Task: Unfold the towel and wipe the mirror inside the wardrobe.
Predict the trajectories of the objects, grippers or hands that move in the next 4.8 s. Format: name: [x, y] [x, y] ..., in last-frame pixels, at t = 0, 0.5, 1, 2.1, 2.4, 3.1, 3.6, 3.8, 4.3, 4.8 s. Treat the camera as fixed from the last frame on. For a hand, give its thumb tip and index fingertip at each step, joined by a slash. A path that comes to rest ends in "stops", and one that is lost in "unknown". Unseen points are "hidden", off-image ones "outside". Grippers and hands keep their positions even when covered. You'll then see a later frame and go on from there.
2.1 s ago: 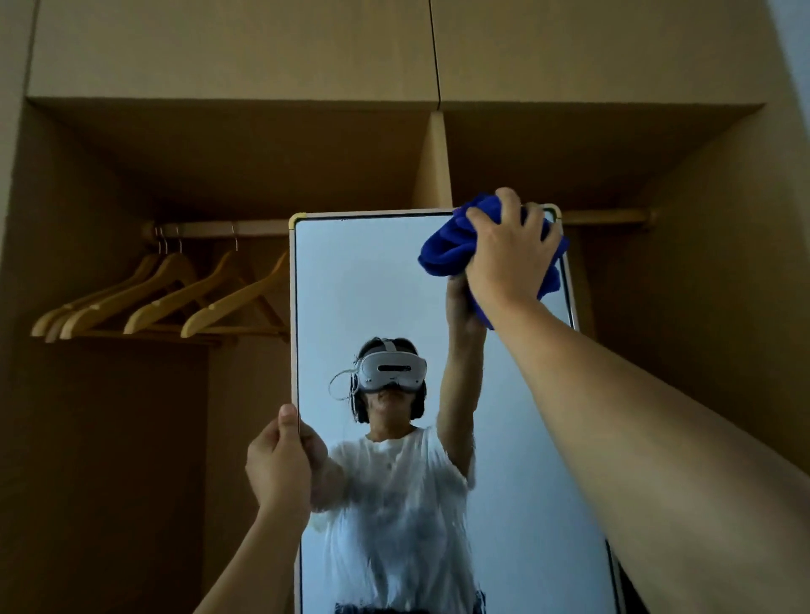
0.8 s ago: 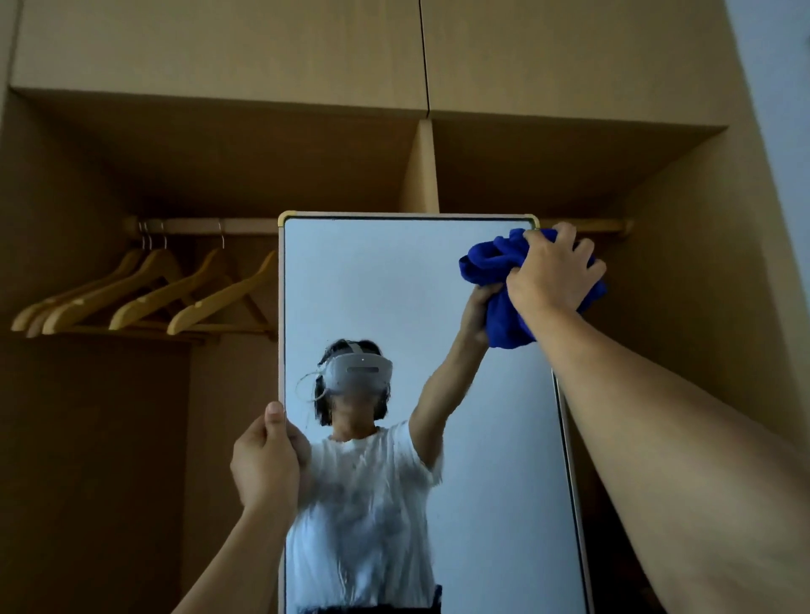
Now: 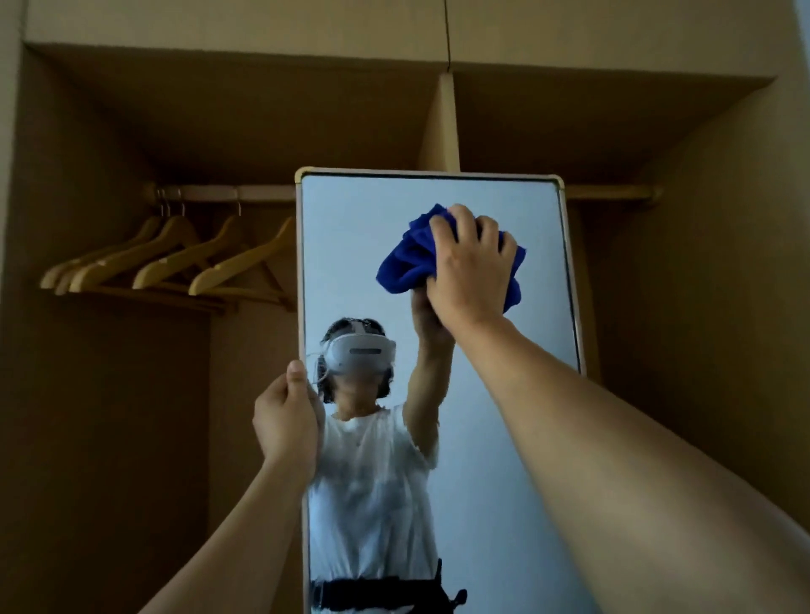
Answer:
blue towel: [445, 260] [408, 316] [372, 301] [367, 350] [366, 354] [426, 329] [452, 381] [456, 348] [479, 351] [526, 314]
left hand: [292, 360]/[311, 396] [292, 385]/[309, 407] [294, 418]/[311, 429] [275, 414]/[308, 436] [278, 416]/[309, 438] [290, 408]/[315, 434] [286, 409]/[313, 430] [287, 409]/[320, 432] [287, 410]/[315, 434] [288, 410]/[313, 431]
right hand: [442, 263]/[443, 223] [398, 328]/[386, 291] [360, 303]/[349, 272] [349, 360]/[332, 342] [351, 371]/[332, 343] [415, 332]/[395, 311] [431, 398]/[422, 367] [445, 360]/[428, 331] [468, 376]/[466, 336] [521, 321]/[528, 276]

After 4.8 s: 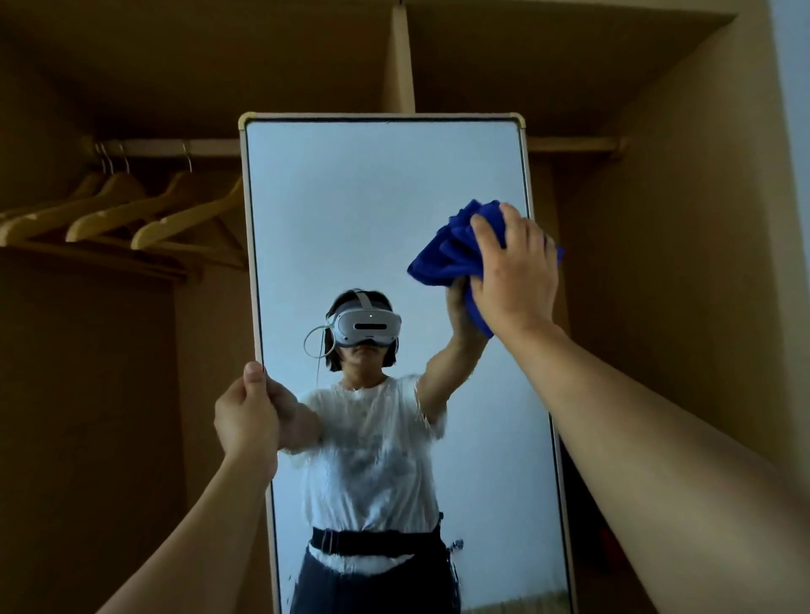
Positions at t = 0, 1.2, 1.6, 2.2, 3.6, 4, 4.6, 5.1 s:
blue towel: [481, 257] [393, 405] [364, 359] [346, 475] [354, 441] [391, 454] [432, 388] [464, 476]
left hand: [244, 363]/[272, 383] [243, 377]/[270, 394] [250, 425]/[273, 446] [256, 426]/[275, 441] [249, 424]/[274, 453] [251, 427]/[268, 459] [250, 441]/[276, 465] [246, 443]/[265, 456]
right hand: [476, 265]/[482, 218] [383, 418]/[371, 387] [355, 374]/[342, 341] [328, 495]/[304, 470] [354, 453]/[321, 442] [394, 475]/[364, 442] [433, 418]/[419, 370] [473, 510]/[452, 459]

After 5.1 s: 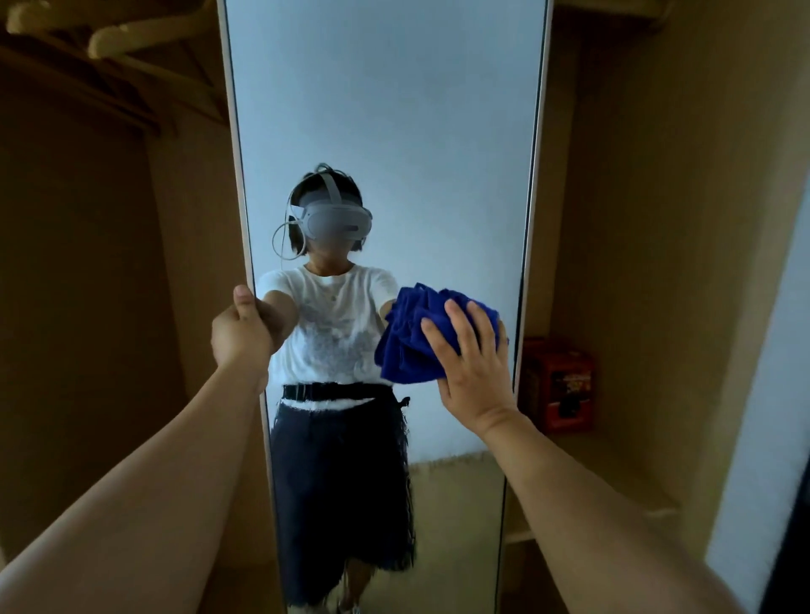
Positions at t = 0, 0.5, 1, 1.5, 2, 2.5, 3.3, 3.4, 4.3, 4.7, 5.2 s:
blue towel: [437, 333] [475, 223] [470, 332] [450, 292] [406, 383] [347, 350] [311, 376] [312, 384] [318, 369] [336, 489] [374, 391]
left hand: [234, 286]/[252, 304] [235, 286]/[263, 312] [231, 285]/[261, 311] [236, 287]/[264, 316] [240, 341]/[267, 362] [244, 351]/[271, 364] [253, 346]/[276, 370] [249, 344]/[275, 369] [248, 356]/[274, 368] [252, 353]/[275, 373] [250, 369]/[267, 395]
right hand: [441, 362]/[427, 315] [488, 249]/[500, 192] [472, 373]/[496, 320] [455, 328]/[472, 277] [402, 412]/[407, 368] [348, 369]/[336, 329] [299, 382]/[276, 363] [301, 390]/[277, 370] [309, 379]/[283, 353] [322, 515]/[298, 498] [369, 398]/[347, 376]

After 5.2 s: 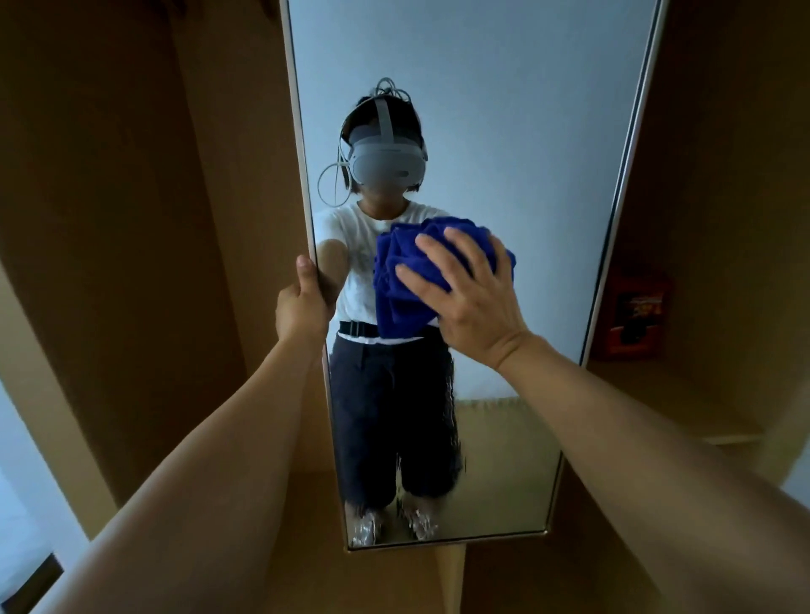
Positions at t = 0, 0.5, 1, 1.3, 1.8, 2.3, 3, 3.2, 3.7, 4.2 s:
blue towel: [438, 275] [468, 389] [490, 301] [484, 368] [524, 286] [538, 336] [484, 403] [473, 344] [451, 450] [402, 380]
left hand: [298, 255]/[317, 287] [297, 254]/[317, 285] [294, 257]/[310, 284] [300, 280]/[321, 305] [297, 287]/[318, 309] [297, 285]/[316, 309] [305, 318]/[321, 328] [305, 328]/[315, 340] [307, 341]/[339, 361] [309, 373]/[334, 381]
right hand: [433, 282]/[407, 258] [457, 408]/[435, 390] [482, 322]/[465, 283] [475, 389]/[456, 360] [519, 315]/[543, 272] [538, 363]/[564, 319] [475, 422]/[461, 393] [461, 359]/[454, 330] [441, 473]/[420, 451] [392, 390]/[372, 367]

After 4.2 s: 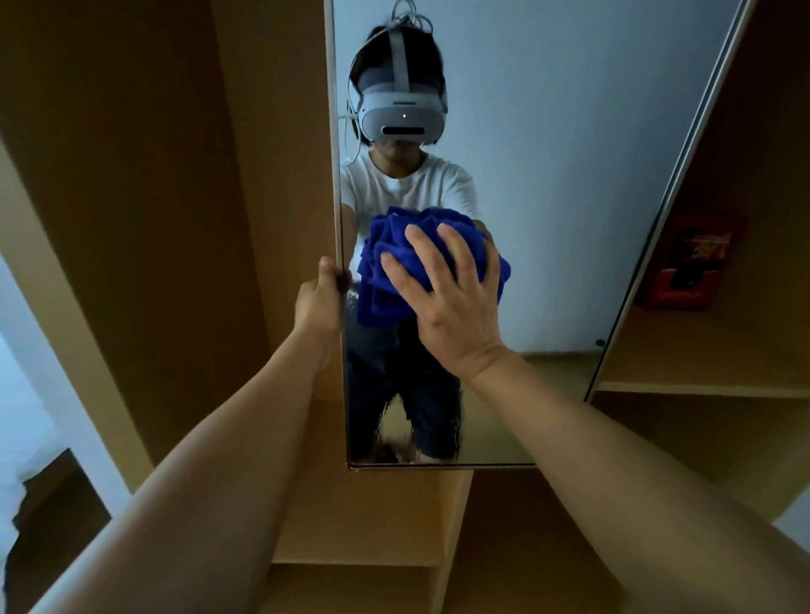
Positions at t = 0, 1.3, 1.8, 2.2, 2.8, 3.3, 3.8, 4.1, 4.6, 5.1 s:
blue towel: [428, 265] [394, 445] [463, 434] [450, 433] [504, 395] [525, 320] [574, 331] [564, 368] [535, 441] [465, 441]
left hand: [322, 257]/[349, 276] [330, 248]/[350, 290] [330, 247]/[356, 288] [328, 249]/[355, 291] [329, 246]/[353, 287] [326, 252]/[350, 288] [327, 252]/[352, 287] [325, 252]/[353, 291] stops
right hand: [415, 276]/[395, 245] [377, 479]/[356, 465] [457, 469]/[428, 459] [437, 461]/[416, 448] [502, 419]/[472, 403] [517, 345]/[527, 304] [571, 361]/[609, 317] [552, 401]/[595, 363] [528, 466]/[573, 449] [462, 461]/[505, 462]

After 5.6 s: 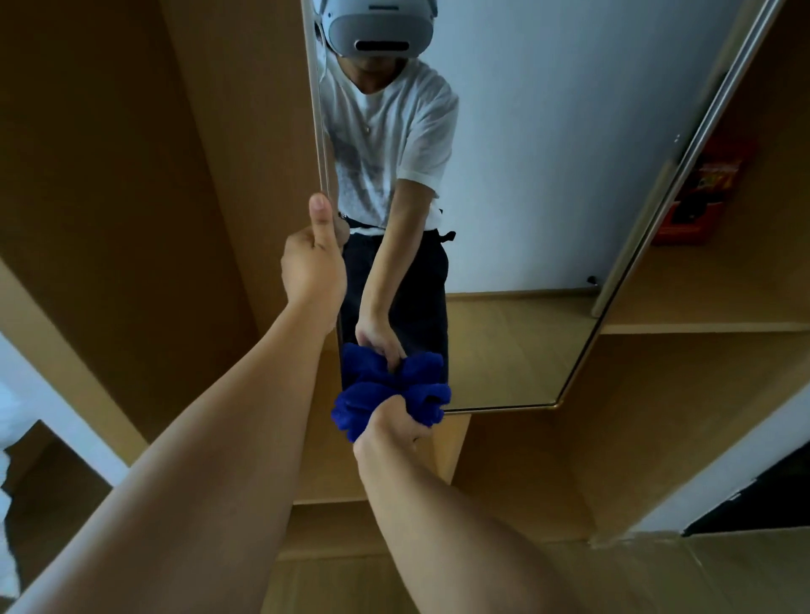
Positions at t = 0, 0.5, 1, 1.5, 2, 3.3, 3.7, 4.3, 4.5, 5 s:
blue towel: [390, 389] [373, 347] [400, 267] [444, 101] outside outside outside hidden hidden hidden
left hand: [314, 191]/[342, 243] [311, 189]/[336, 231] [311, 167]/[343, 183] [269, 32]/[319, 82] outside outside outside outside outside outside
right hand: [381, 405]/[407, 408] [389, 351]/[365, 357] [415, 278]/[399, 288] [447, 102]/[505, 153] outside outside unknown

